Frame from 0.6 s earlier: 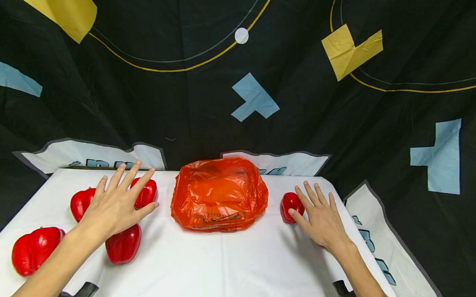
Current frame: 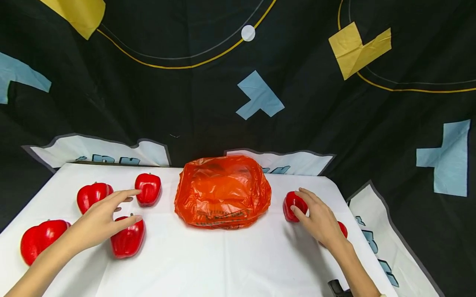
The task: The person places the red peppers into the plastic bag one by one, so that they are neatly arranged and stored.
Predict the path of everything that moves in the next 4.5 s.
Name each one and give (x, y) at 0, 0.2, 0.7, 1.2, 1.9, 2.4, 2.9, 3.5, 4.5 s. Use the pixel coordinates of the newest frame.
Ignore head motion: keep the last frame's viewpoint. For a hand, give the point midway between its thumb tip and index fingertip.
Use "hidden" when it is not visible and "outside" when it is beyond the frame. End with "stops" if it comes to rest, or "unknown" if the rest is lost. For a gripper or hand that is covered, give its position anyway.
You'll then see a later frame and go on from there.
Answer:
red bell pepper: (127, 236) (127, 236) (127, 236) (128, 236) (128, 236) (137, 228) (171, 205) (209, 187) (236, 182)
left hand: (135, 208) (128, 216) (123, 227) (121, 228) (120, 229) (129, 221) (162, 198) (200, 182) (230, 175)
right hand: (286, 201) (285, 203) (277, 200) (268, 194) (262, 194) stops

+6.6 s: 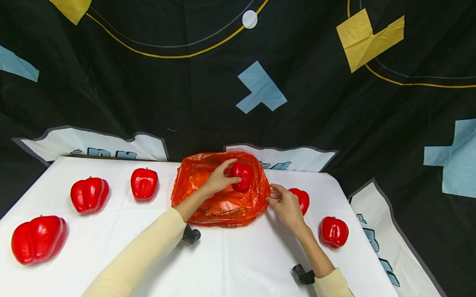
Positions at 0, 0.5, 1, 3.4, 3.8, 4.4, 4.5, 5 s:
red bell pepper: (39, 239) (39, 239) (39, 239) hidden (48, 234) (105, 215) (113, 212) (151, 198)
left hand: (233, 169) (223, 172) (198, 180) unknown

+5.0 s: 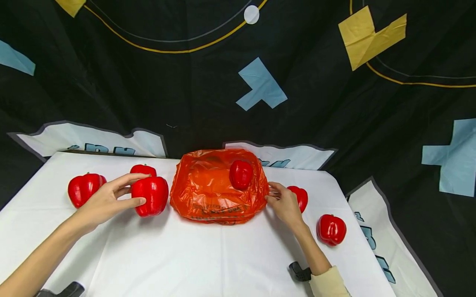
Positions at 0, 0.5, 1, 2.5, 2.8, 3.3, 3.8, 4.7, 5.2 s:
red bell pepper: (150, 196) (187, 186) (210, 179) (218, 174) stops
left hand: (141, 187) (180, 179) (204, 174) (213, 167) (214, 166) (214, 165) (214, 165) (190, 165) (147, 159)

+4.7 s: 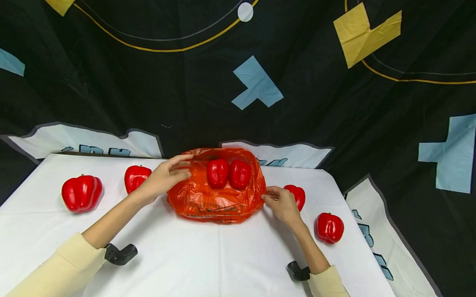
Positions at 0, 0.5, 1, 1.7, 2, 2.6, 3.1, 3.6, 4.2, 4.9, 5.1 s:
red bell pepper: (82, 193) (82, 193) (82, 193) (82, 193) (82, 192) (86, 186) (121, 176) (161, 172) (190, 171) (201, 172) (200, 171)
left hand: (186, 165) (142, 160) (83, 161) (65, 181) (65, 182) (72, 177) (109, 169) (150, 166) (180, 166) (192, 165) (191, 163)

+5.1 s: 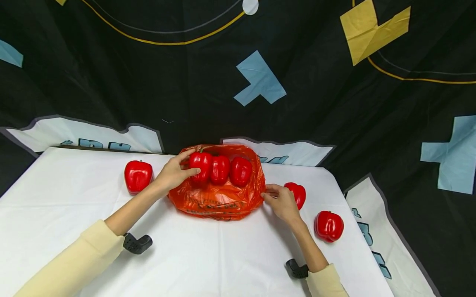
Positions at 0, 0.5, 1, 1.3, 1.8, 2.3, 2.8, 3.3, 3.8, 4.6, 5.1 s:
red bell pepper: (138, 177) (138, 177) (138, 177) (138, 177) (138, 177) (138, 177) (138, 177) (138, 177) (138, 177) (138, 175) (160, 169)
left hand: (191, 159) (190, 157) (188, 159) (189, 161) (189, 160) (187, 159) (179, 157) (143, 149) (126, 162) (132, 166) (151, 162)

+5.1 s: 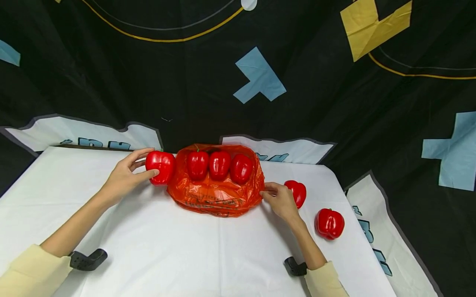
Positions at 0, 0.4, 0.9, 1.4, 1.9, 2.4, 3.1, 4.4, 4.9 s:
red bell pepper: (160, 167) (181, 173) (196, 182) (194, 187) stops
left hand: (151, 160) (173, 166) (187, 174) (187, 180) (188, 181) (189, 180) (180, 175) (167, 181) (167, 181)

